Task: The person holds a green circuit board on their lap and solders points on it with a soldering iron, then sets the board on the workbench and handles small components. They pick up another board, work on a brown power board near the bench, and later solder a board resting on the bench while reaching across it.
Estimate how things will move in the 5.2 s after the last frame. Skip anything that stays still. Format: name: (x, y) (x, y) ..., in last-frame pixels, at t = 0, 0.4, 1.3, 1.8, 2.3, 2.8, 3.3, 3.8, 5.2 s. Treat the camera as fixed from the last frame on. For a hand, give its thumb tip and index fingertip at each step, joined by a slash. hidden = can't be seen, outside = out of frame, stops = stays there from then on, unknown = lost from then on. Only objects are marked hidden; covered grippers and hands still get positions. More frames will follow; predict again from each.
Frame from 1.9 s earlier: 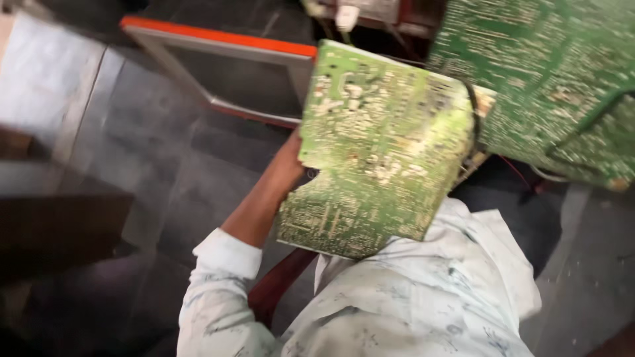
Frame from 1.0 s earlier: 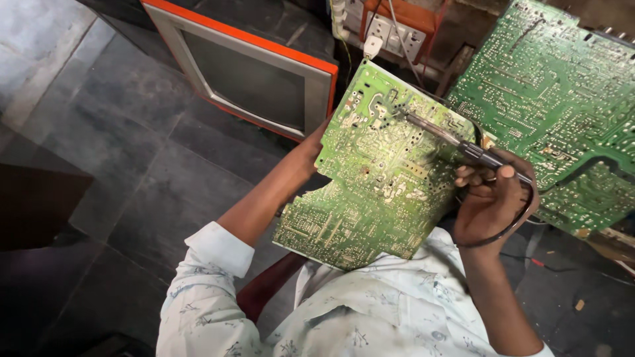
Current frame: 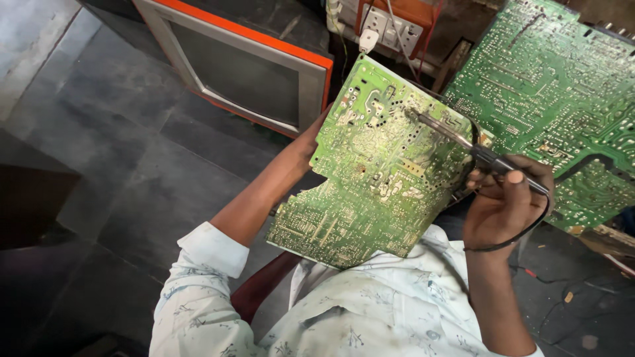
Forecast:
light green notched circuit board: (375, 164) (365, 175) (346, 187) (350, 189) (351, 192) (350, 193) (352, 191) (349, 192) (348, 194)
black-handled soldering iron: (476, 151) (448, 170) (408, 170) (400, 151) (400, 143) (391, 148) (389, 148) (386, 147) (428, 146)
left hand: (340, 117)/(356, 102) (330, 122)/(352, 111) (320, 131)/(340, 120) (322, 131)/(342, 124) (324, 134)/(344, 127) (321, 138)/(339, 126) (323, 134)/(344, 127) (323, 134)/(346, 131) (326, 151)/(338, 132)
right hand: (523, 176)/(517, 168) (484, 188)/(476, 178) (445, 189)/(440, 169) (422, 156)/(421, 147) (425, 158)/(418, 130) (417, 161)/(403, 139) (423, 165)/(404, 139) (415, 161)/(392, 136) (452, 159)/(446, 134)

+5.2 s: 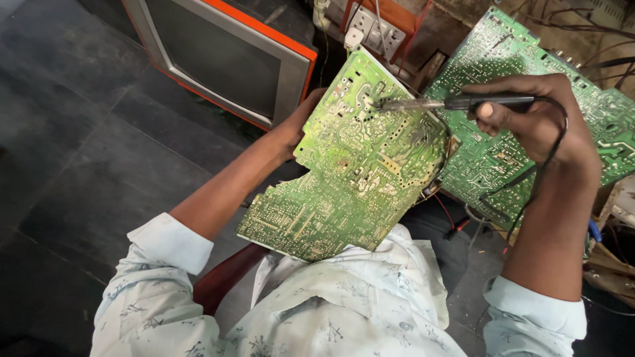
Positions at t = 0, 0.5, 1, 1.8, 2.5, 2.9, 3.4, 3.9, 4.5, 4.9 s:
black-handled soldering iron: (453, 102) (455, 96) (447, 97) (436, 135) (441, 100) (431, 100) (432, 129) (454, 130) (475, 135) (468, 133)
left hand: (332, 112)/(343, 95) (330, 98)/(345, 92) (328, 101)/(343, 92) (326, 103)/(343, 92) (331, 112)/(342, 89) (327, 111)/(338, 86) (329, 105)/(340, 91) (335, 108)/(343, 91) (332, 105)/(340, 93) (335, 102)/(344, 90)
right hand: (479, 113)/(471, 91) (489, 93)/(484, 89) (482, 84)/(479, 105) (453, 144)/(461, 134) (470, 104)/(487, 87) (452, 104)/(465, 85) (448, 146)/(452, 123) (460, 142)/(476, 124) (499, 145)/(496, 139) (495, 140)/(488, 131)

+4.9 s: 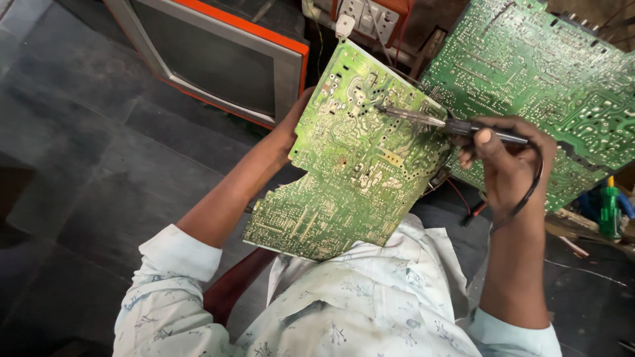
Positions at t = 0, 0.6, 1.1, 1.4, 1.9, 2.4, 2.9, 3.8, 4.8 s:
light green notched circuit board: (350, 156) (347, 157) (341, 156) (341, 157) (341, 157) (343, 156) (342, 155) (344, 156) (307, 133)
black-handled soldering iron: (453, 126) (451, 116) (442, 114) (438, 110) (434, 104) (442, 99) (441, 103) (438, 123) outside
left hand: (320, 100)/(330, 86) (325, 106)/(334, 87) (319, 108)/(333, 88) (320, 111)/(333, 87) (318, 106)/(332, 87) (320, 105)/(332, 83) (325, 113)/(333, 85) (323, 108)/(335, 91) (294, 71)/(313, 78)
right hand: (482, 132)/(476, 122) (474, 120)/(474, 115) (462, 119)/(465, 110) (458, 109)/(459, 102) (454, 104)/(460, 88) (465, 95)/(465, 86) (464, 99)/(469, 87) (465, 137)/(496, 112) outside

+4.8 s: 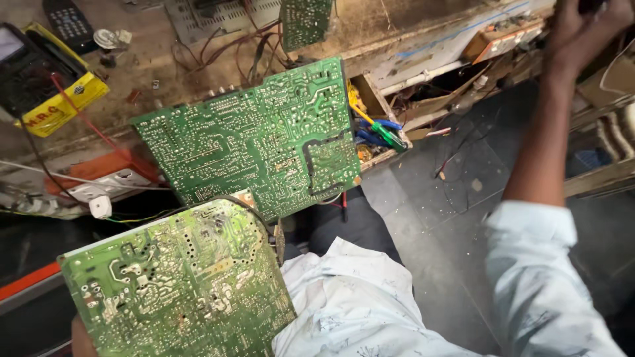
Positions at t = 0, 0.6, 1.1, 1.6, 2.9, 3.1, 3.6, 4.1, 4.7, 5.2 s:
light green notched circuit board: (179, 293) (185, 312) (174, 322) (192, 300) outside outside outside hidden hidden hidden
small reddish electronic component: hidden (67, 294) (114, 276) (147, 258) (255, 201) (266, 194) hidden hidden (288, 238) (311, 205)
left hand: (110, 269)/(138, 252) (62, 298)/(68, 288) (118, 285)/(113, 283) (82, 269)/(112, 251) outside outside outside outside (280, 237)/(283, 236) (307, 207)/(309, 212)

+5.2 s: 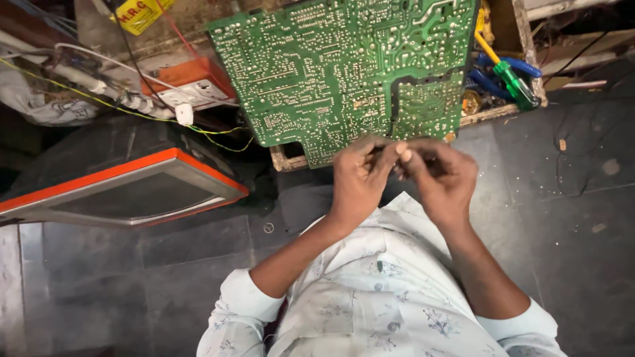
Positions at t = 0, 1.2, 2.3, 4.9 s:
small reddish electronic component: (402, 145) (404, 155) (395, 156) (310, 168)
left hand: (397, 147)/(398, 152) (401, 158)/(401, 153) (391, 153)/(392, 157) (309, 175)/(310, 174)
right hand: (407, 153)/(403, 147) (413, 159)/(407, 158) (404, 166)/(395, 164) unknown

